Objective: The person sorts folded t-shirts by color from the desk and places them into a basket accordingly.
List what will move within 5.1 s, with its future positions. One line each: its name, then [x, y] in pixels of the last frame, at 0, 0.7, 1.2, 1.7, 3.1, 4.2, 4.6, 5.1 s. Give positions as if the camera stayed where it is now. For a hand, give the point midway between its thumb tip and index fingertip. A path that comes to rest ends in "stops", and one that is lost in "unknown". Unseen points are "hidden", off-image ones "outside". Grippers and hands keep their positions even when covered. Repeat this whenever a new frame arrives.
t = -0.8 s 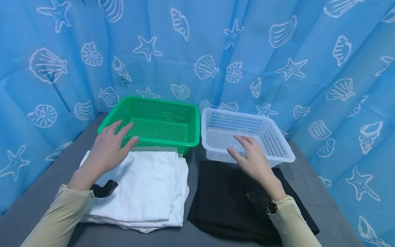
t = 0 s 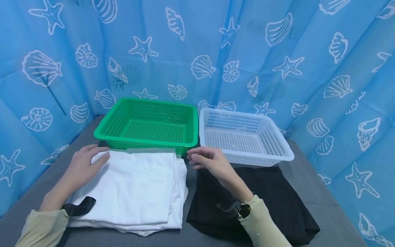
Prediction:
small folded white t-shirt: [130, 184] [130, 184] [128, 184] [128, 185] [136, 175] [155, 121] [156, 116] [156, 130]
left hand: [112, 152] [106, 153] [113, 164] [114, 163] [112, 157] [137, 103] [141, 97] [139, 104]
right hand: [194, 155] [177, 168] [168, 174] [162, 180] [174, 166] [189, 116] [188, 114] [183, 117]

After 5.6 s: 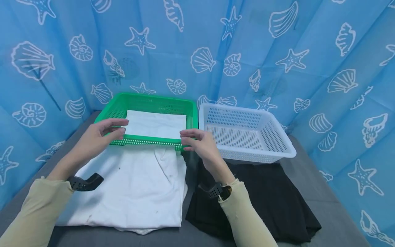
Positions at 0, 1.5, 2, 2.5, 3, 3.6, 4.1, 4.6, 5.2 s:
left hand: [130, 126] [98, 152] [98, 150] [99, 157] [95, 154] [98, 158] [95, 155] [92, 155] [104, 164]
right hand: [184, 136] [172, 154] [171, 154] [176, 153] [179, 154] [174, 155] [168, 160] [168, 166] [161, 173]

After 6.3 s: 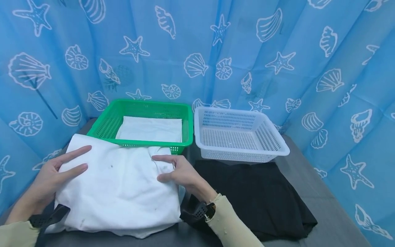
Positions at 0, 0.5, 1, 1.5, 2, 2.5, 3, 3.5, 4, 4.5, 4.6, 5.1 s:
folded white t-shirt with small stains: [120, 185] [119, 184] [119, 185] [128, 174] [143, 147] [152, 121] [151, 111] [151, 123] stops
left hand: [91, 156] [93, 155] [94, 155] [97, 148] [111, 129] [124, 100] [124, 89] [106, 100] [110, 143] [113, 159] [111, 159] [100, 161]
right hand: [158, 170] [158, 170] [155, 171] [164, 163] [180, 137] [188, 112] [185, 104] [195, 116] [190, 137] [177, 156] [175, 158] [173, 163]

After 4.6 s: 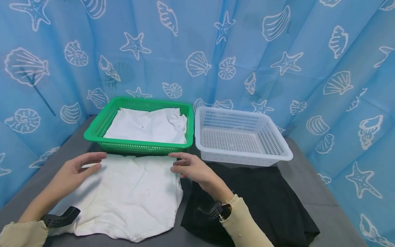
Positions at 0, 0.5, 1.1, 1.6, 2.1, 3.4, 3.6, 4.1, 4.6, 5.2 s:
wrinkled off-white folded t-shirt: [122, 196] [123, 197] [123, 196] [125, 196] [125, 194] [122, 175] [122, 172] [125, 164] [137, 119] [140, 97]
left hand: [108, 159] [97, 160] [103, 167] [105, 169] [103, 164] [90, 152] [88, 151] [96, 141] [112, 99] [117, 73]
right hand: [174, 161] [172, 165] [172, 166] [166, 172] [167, 170] [173, 155] [173, 152] [177, 144] [181, 102] [185, 89]

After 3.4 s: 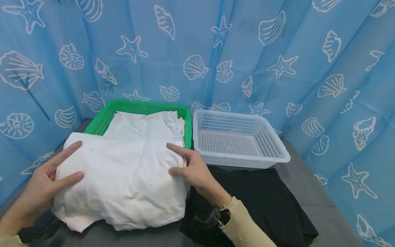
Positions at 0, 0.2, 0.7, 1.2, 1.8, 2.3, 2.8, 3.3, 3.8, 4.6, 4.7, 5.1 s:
wrinkled off-white folded t-shirt: [121, 180] [121, 177] [124, 169] [136, 123] [139, 100] [140, 128] stops
left hand: [86, 157] [85, 155] [92, 145] [109, 102] [114, 76] [115, 105] [145, 126] [193, 170] [205, 170] [215, 176] [218, 178] [221, 187]
right hand: [172, 159] [172, 156] [176, 148] [180, 105] [183, 92] [185, 112] [217, 120] [263, 152] [281, 170] [280, 176] [279, 178] [276, 183]

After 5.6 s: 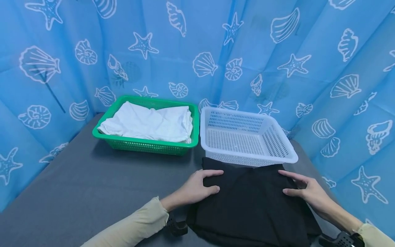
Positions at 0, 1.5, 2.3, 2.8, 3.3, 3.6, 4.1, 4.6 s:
large folded black t-shirt: [251, 202] [248, 204] [251, 201] [250, 195] [251, 192] [250, 181] [250, 125] [246, 125]
left hand: [226, 180] [222, 184] [225, 178] [223, 171] [223, 167] [220, 156] [223, 107] [223, 110]
right hand: [283, 180] [275, 188] [281, 183] [284, 178] [288, 174] [291, 162] [288, 110] [279, 112]

